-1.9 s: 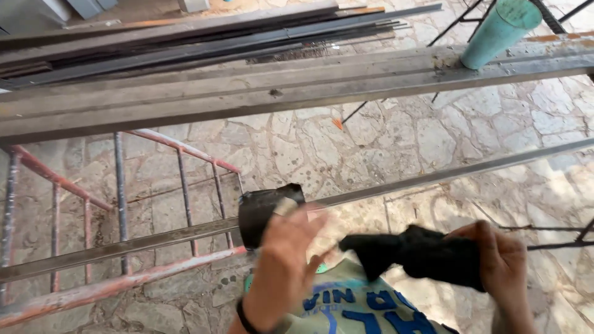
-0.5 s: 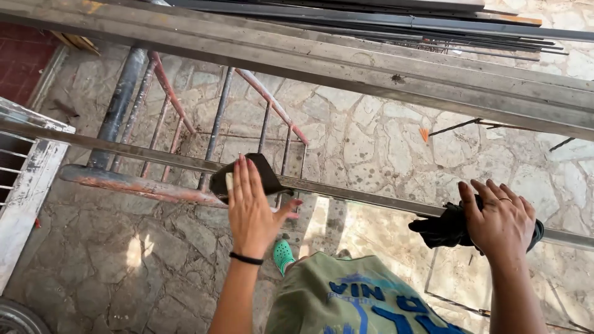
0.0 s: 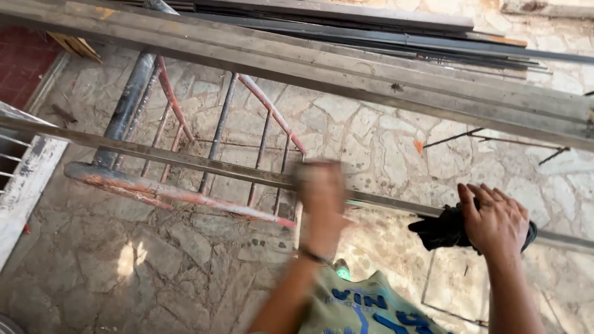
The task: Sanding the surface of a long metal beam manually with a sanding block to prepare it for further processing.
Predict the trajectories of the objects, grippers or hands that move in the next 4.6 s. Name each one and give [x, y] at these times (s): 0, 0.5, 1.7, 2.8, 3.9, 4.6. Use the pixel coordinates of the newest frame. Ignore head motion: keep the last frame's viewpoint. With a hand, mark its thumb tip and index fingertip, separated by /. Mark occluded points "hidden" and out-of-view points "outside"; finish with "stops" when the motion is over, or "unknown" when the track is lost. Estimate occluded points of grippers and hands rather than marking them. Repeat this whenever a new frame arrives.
dark sandpaper sheet: [318, 184] [364, 203] [181, 157] [309, 183] [241, 170] [217, 164]
black rag: [461, 227] [461, 228] [406, 207] [473, 228] [472, 233] [476, 230]
long steel beam: [367, 199] [360, 203] [363, 195] [365, 196] [333, 190] [328, 190]
left hand: [336, 168]/[336, 181] [429, 258]/[391, 183] [227, 163]/[194, 141] [335, 217]/[333, 165] [305, 203]/[261, 150] [237, 183]/[224, 142]
right hand: [459, 187]/[467, 185] [464, 187]/[468, 187] [408, 192]/[419, 189] [466, 232]/[470, 201] [468, 202]/[485, 203] [473, 198]/[491, 202]

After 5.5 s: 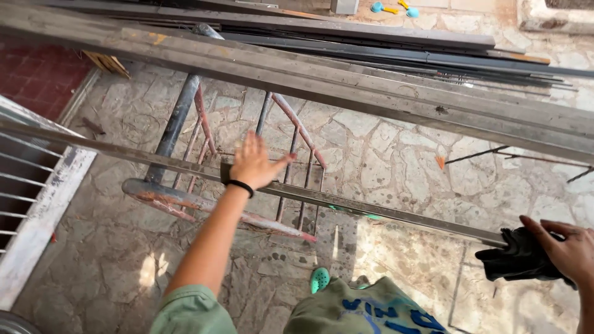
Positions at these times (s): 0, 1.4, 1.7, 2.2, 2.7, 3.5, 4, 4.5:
dark sandpaper sheet: [241, 173] [264, 187] [306, 204] [271, 184] [275, 185] [259, 183] [252, 174] [262, 198]
long steel beam: [382, 212] [376, 207] [378, 208] [383, 208] [386, 213] [396, 214] stops
left hand: [293, 156]/[260, 133] [323, 181]/[290, 138] [373, 212]/[332, 168] [305, 175]/[299, 164] [338, 165]/[302, 145] [319, 174]/[297, 157] [319, 151]/[283, 150] [329, 191]/[274, 163]
right hand: [523, 220]/[536, 225] [534, 216]/[545, 221] [529, 210]/[542, 214] [534, 217]/[540, 222] [528, 218]/[539, 225] [528, 218]/[541, 218] [528, 219]/[536, 220] [524, 214]/[535, 218]

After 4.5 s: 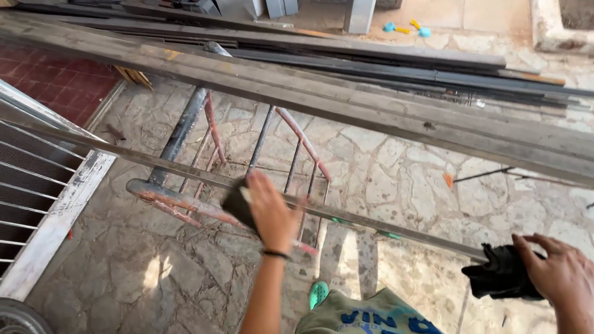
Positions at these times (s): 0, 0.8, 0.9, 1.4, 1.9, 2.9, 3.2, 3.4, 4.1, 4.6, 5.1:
dark sandpaper sheet: [247, 202] [311, 199] [306, 194] [328, 215] [318, 218] [296, 207] [327, 218] [363, 228] [325, 219] [300, 208] [265, 197]
black rag: [506, 274] [498, 267] [499, 262] [498, 266] stops
long steel beam: [390, 228] [390, 225] [392, 227] [388, 231] [385, 232] [408, 237] [426, 247] [435, 250] [449, 248] [448, 251] [413, 239]
left hand: [309, 199]/[261, 170] [379, 230]/[362, 191] [373, 219]/[352, 184] [374, 244]/[344, 191] [332, 228]/[339, 198] [329, 240]/[309, 187] [342, 212]/[348, 204] [382, 209]/[392, 225] [354, 237]/[339, 195] [310, 197]/[311, 188] [300, 204]/[280, 186]
right hand: [511, 234]/[525, 239] [504, 228]/[517, 248] [527, 233]/[526, 246] [524, 260]/[527, 254] [525, 260]/[530, 252] [523, 259]/[530, 252] [520, 264]/[531, 255] [519, 261]/[531, 256] [517, 260]/[531, 251] [521, 265]/[534, 255] [520, 260]/[531, 252]

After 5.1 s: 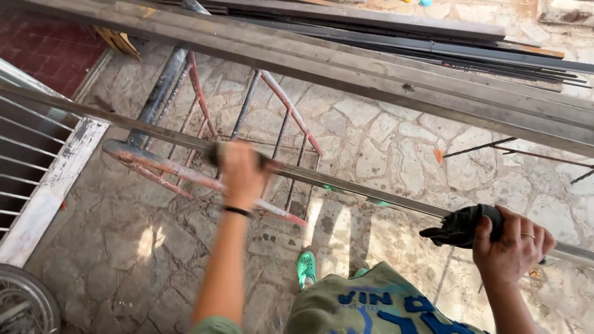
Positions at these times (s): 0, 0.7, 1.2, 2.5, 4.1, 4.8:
dark sandpaper sheet: [239, 158] [292, 180] [257, 173] outside outside [383, 146]
long steel beam: [379, 195] [359, 191] outside stops
left hand: [275, 165]/[255, 147] [344, 203]/[322, 172] [233, 180]/[260, 150] [416, 189]/[430, 172] unknown
right hand: [485, 217]/[498, 211] [489, 216]/[495, 211] [473, 211]/[487, 199] outside outside [408, 152]/[398, 147]

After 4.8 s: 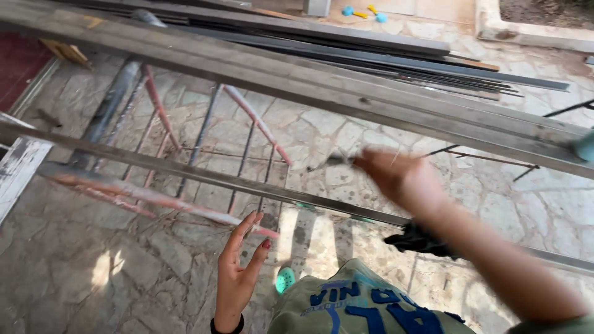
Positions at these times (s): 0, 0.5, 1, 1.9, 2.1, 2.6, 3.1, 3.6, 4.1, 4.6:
dark sandpaper sheet: [340, 161] [292, 200] [183, 171] [196, 164] [255, 183] [255, 184] [207, 175] [240, 184] [233, 190] [228, 182]
long steel beam: [357, 212] [357, 212] [330, 206] [336, 208] [337, 208] [334, 205] [334, 202] [333, 201] [329, 199] [327, 194]
left hand: [267, 242]/[257, 212] [331, 193]/[321, 165] [236, 145]/[210, 137] [248, 162]/[221, 148] [303, 164]/[283, 166] [275, 196]/[264, 167] [239, 193]/[223, 155] [294, 217]/[257, 168] [271, 214]/[241, 162] [257, 223]/[245, 166]
right hand: [363, 167]/[353, 161] [318, 241]/[316, 220] [422, 194]/[437, 190] [423, 199]/[430, 196] [421, 201]/[430, 196] [423, 201]/[430, 197] [425, 199]/[432, 198] [430, 197]/[438, 200] [439, 198]/[446, 201] [449, 192]/[450, 211]

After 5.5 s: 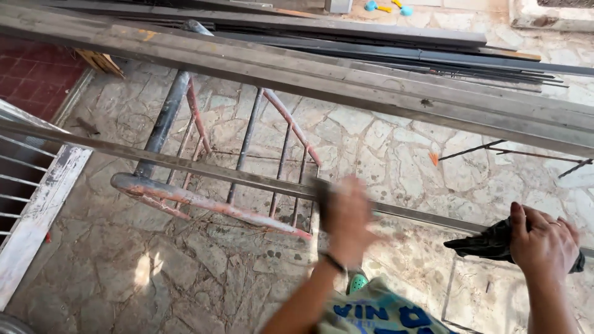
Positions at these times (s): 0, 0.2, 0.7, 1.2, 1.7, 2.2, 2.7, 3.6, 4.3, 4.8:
dark sandpaper sheet: [338, 201] [315, 191] [362, 199] [370, 204] [424, 227] [403, 214] [416, 210] [368, 207] [238, 176] [224, 172]
long steel beam: [385, 209] [387, 209] [397, 211] [404, 213] [415, 216] [426, 219] [434, 216] [419, 214] [396, 205] [377, 198]
left hand: [357, 207]/[356, 185] [358, 236]/[345, 182] [412, 239]/[380, 184] [400, 232]/[371, 181] [453, 257]/[436, 204] [462, 261]/[416, 196] [479, 253]/[430, 189] [414, 219]/[366, 173] [289, 176]/[262, 159] [274, 185]/[244, 154]

